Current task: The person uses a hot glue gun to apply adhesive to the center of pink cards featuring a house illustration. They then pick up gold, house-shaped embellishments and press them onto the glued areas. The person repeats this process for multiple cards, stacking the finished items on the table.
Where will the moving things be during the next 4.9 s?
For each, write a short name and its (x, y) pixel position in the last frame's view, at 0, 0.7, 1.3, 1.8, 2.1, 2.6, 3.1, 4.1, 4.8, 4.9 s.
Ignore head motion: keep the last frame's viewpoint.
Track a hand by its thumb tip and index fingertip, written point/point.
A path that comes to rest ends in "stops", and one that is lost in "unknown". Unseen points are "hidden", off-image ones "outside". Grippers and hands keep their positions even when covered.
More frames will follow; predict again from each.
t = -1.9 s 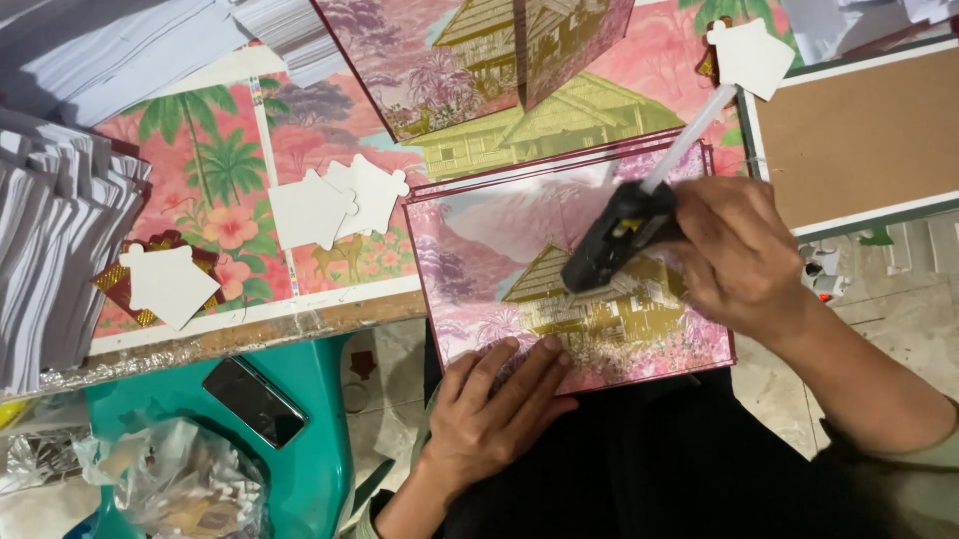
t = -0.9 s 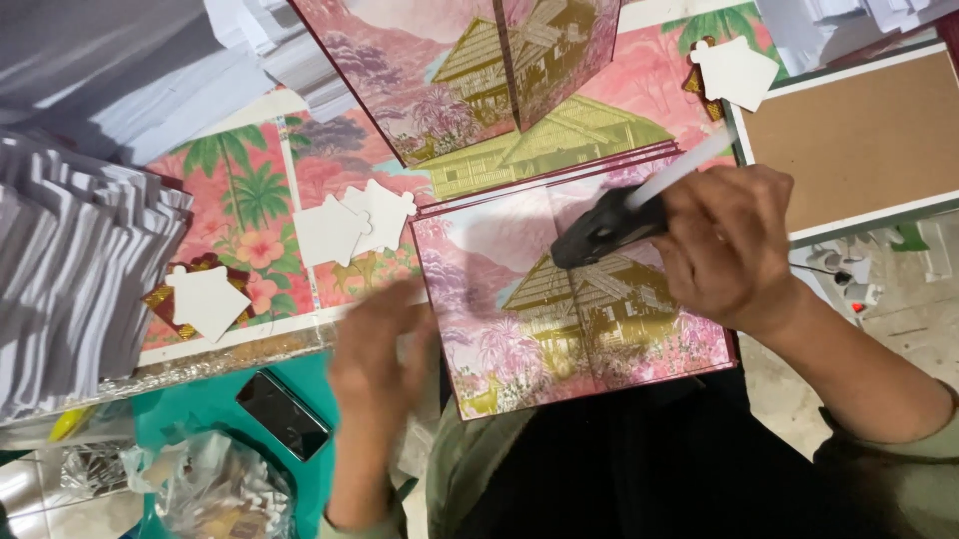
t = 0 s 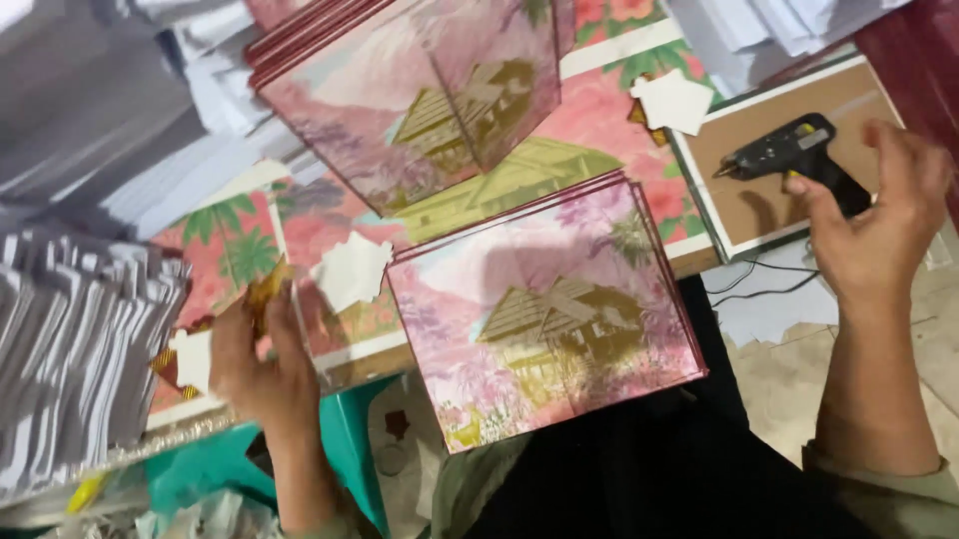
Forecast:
black hot glue gun: (794, 153) (794, 153) (794, 153) (794, 153) (794, 153) (794, 153) (808, 148) (550, 259) (567, 229) (563, 234)
pink house-print card: (420, 105) (420, 105) (420, 105) (420, 105) (418, 91) (540, 280) (544, 312) stops
gold house-shaped embellishment: (268, 295) (557, 300) (530, 320) (538, 323) (538, 319) hidden hidden hidden hidden hidden
left hand: (277, 296)/(277, 309) (519, 392)/(470, 333) (585, 442)/(534, 335) (583, 445)/(535, 339) (583, 446)/(535, 336) (576, 448)/(539, 397) (568, 424)/(544, 378) (555, 415)/(538, 384) stops
right hand: (788, 170)/(854, 131) (602, 298)/(595, 267) (562, 320)/(552, 295) (525, 86)/(563, 29) (540, 21)/(559, 24) (685, 242)/(689, 214) (800, 188)/(856, 156) (604, 244)/(589, 231) (586, 250)/(612, 203) (586, 247)/(608, 208)

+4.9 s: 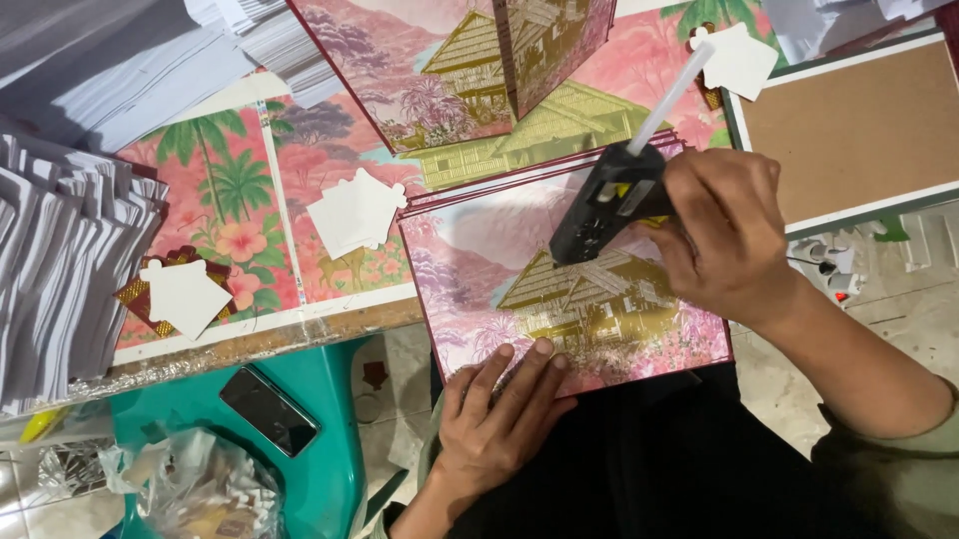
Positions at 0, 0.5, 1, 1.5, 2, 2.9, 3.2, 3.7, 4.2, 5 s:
black hot glue gun: (611, 199) (606, 217) (872, 131) (872, 138) (872, 138) (872, 138) (872, 138) (872, 138) (881, 141) (895, 145)
pink house-print card: (462, 66) (462, 66) (462, 66) (462, 66) (462, 66) (462, 66) (462, 66) (467, 6) (598, 137) (577, 290)
gold house-shaped embellishment: (352, 216) (352, 216) (354, 205) (366, 245) (638, 242) (574, 294) (572, 295) (571, 307) (571, 307) hidden
left hand: (578, 397)/(563, 361) (523, 369)/(496, 338) (373, 230)/(341, 210) (377, 255)/(355, 231) (533, 337)/(482, 276) (598, 416)/(562, 308) (591, 420)/(559, 307) (373, 81)/(324, 58) (396, 246)/(267, 185) (620, 442)/(628, 393)
right hand: (638, 216)/(669, 175) (647, 203)/(669, 189) (848, 163)/(885, 175) (795, 197)/(818, 159) (685, 248)/(678, 224) (594, 291)/(591, 271) (596, 293)/(594, 270) (584, 15)/outside (847, 66)/(894, 40) (877, 176)/outside

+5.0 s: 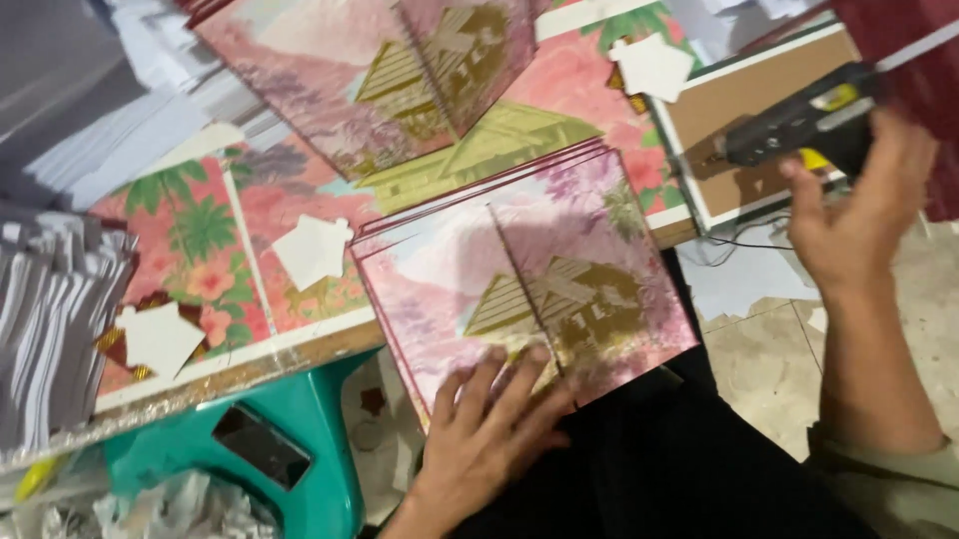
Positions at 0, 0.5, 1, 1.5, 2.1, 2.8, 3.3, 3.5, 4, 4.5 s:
black hot glue gun: (802, 126) (559, 252) (537, 243) (541, 224) (647, 173) (760, 119) stops
gold house-shaped embellishment: (313, 252) (313, 252) (313, 252) (313, 252) (317, 251) (404, 284) (547, 265) (536, 293) (523, 303) (526, 306)
left hand: (570, 430)/(568, 381) (519, 404)/(543, 375) (512, 402)/(541, 372) (513, 401)/(542, 375) (344, 272)/(294, 254) (410, 289)/(399, 264) (464, 337)/(426, 291) (505, 365)/(469, 314) (562, 424)/(516, 315) (559, 433)/(519, 322)
right hand: (786, 156)/(855, 118) (595, 247)/(598, 219) (581, 231)/(571, 202) (584, 201)/(583, 193) unknown

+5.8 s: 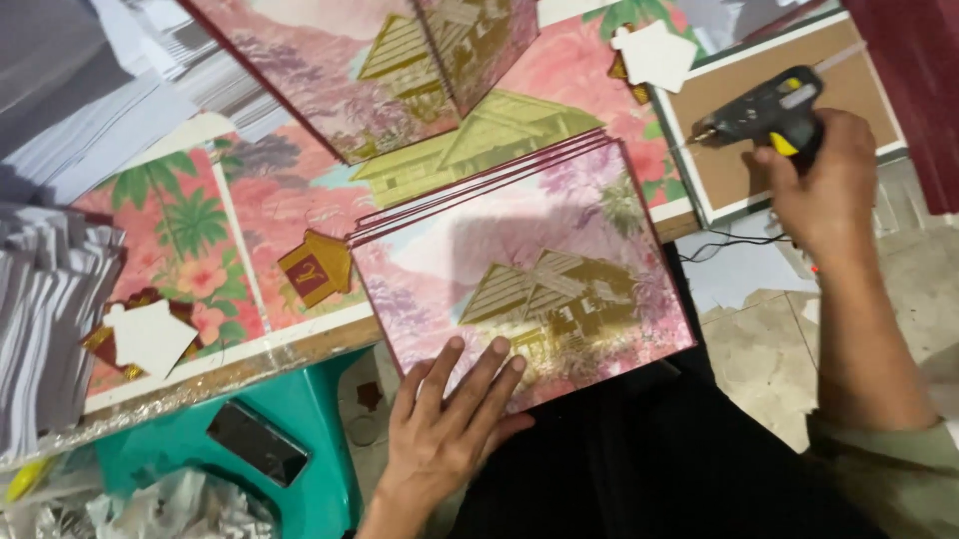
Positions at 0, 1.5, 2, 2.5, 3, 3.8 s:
black hot glue gun: (767, 115) (553, 212) (789, 114) (782, 124) stops
gold house-shaped embellishment: (316, 268) (316, 268) (322, 259) (327, 266) (336, 294) (529, 304)
left hand: (537, 414)/(520, 363) (518, 410)/(494, 371) (344, 281)/(304, 254) (301, 271)/(297, 267) (352, 282)/(260, 243) (526, 393)/(472, 323)
right hand: (760, 154)/(808, 125) (608, 193)/(614, 168) (773, 149)/(830, 112) (782, 155)/(838, 108) (624, 335)/(618, 255) (555, 287)/(558, 271)

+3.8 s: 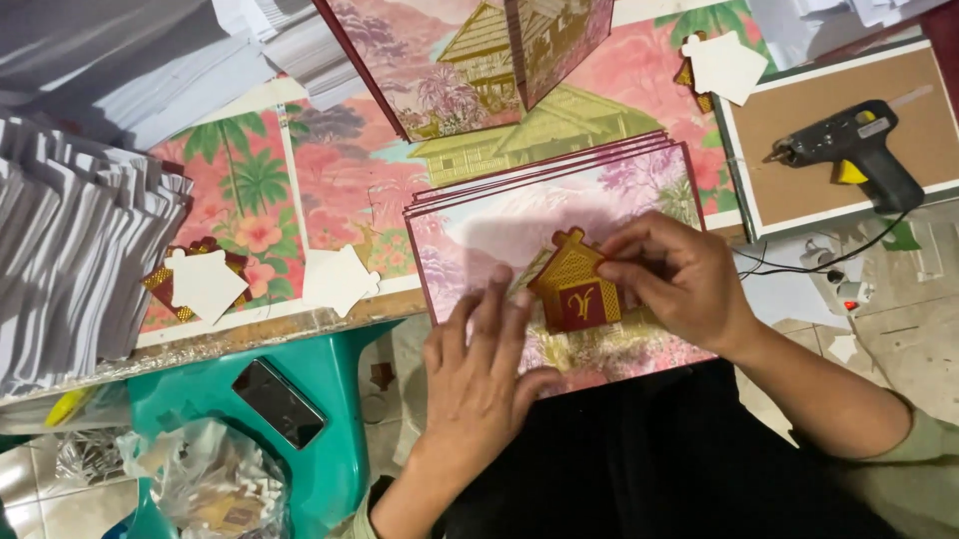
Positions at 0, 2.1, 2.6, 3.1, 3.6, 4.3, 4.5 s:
black hot glue gun: (847, 144) (847, 144) (837, 135) (836, 156) (608, 245) (601, 211) (592, 201)
pink house-print card: (477, 63) (578, 280) (581, 270) (567, 267) stops
right hand: (602, 271)/(607, 257) (661, 254)/(679, 195) (820, 170)/(890, 139) (807, 205)/(858, 149) (641, 242)/(650, 198) (643, 195)/(647, 176) (635, 176)/(639, 166)

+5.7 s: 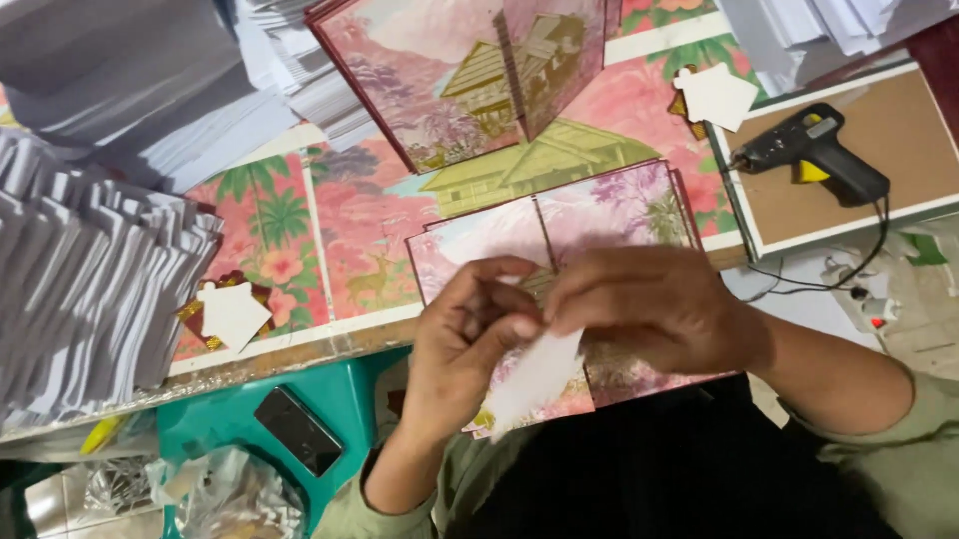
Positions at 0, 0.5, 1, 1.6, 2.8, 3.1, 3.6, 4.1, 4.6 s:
stack of pink maroon-edged cards: (569, 295) (569, 295) (569, 295) (576, 307) (572, 228) (591, 204) (928, 187) hidden hidden
gold house-shaped embellishment: (533, 374) (571, 301) (568, 304) (564, 312) hidden hidden hidden hidden hidden
left hand: (532, 322)/(521, 276) (552, 379)/(523, 297) (583, 410)/(557, 315) (455, 379)/(439, 334) (449, 356)/(356, 175) (482, 309)/(446, 218) (774, 296)/(747, 164) unknown
right hand: (578, 328)/(557, 323) (603, 282)/(611, 302) (586, 288)/(597, 301) (682, 261)/(711, 250) (693, 311)/(731, 72) (691, 304)/(629, 205) (923, 371)/outside unknown

